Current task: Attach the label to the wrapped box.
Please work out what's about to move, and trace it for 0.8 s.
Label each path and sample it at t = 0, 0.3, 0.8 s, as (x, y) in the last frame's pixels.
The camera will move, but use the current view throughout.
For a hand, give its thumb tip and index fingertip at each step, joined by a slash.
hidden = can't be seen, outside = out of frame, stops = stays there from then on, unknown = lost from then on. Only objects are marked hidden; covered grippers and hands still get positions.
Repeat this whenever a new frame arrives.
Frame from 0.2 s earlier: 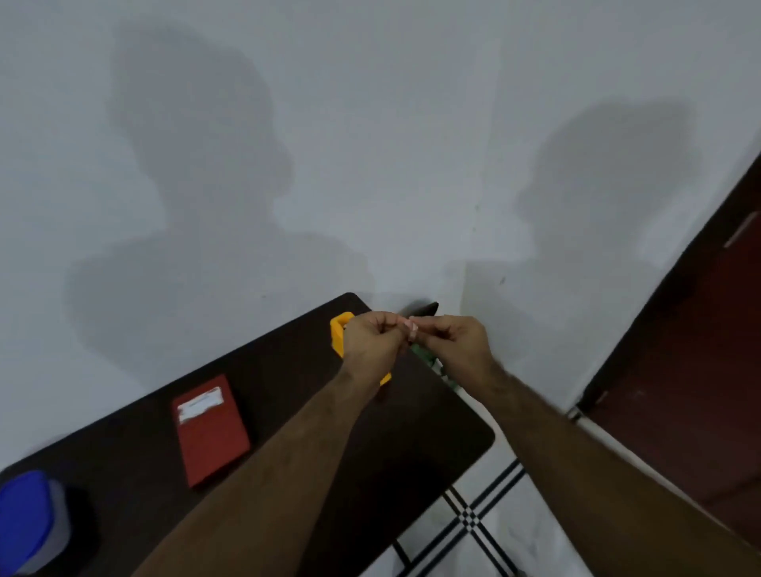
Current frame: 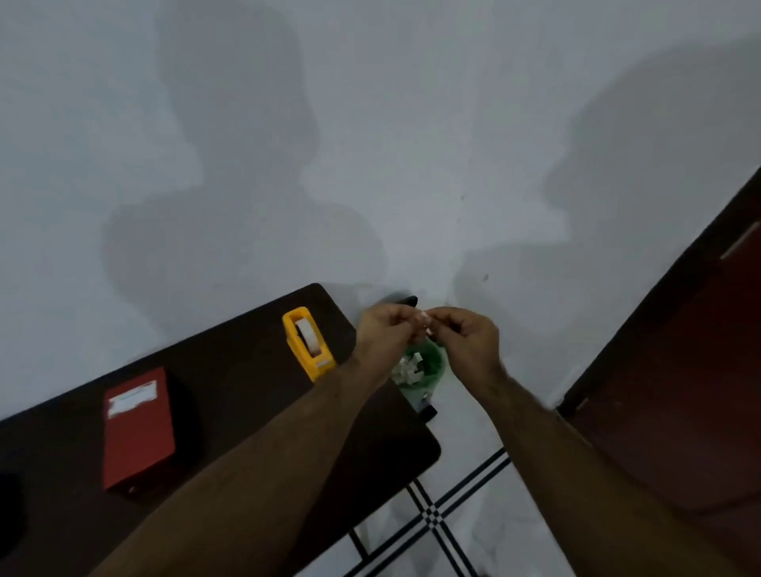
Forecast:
small crumpled scrap of tape: (424, 320) (478, 315) (436, 317)
left hand: (419, 322)/(423, 324) (479, 315)/(477, 317) (431, 315)/(432, 316)
right hand: (430, 324)/(424, 317) (480, 319)/(477, 316) (445, 321)/(436, 322)

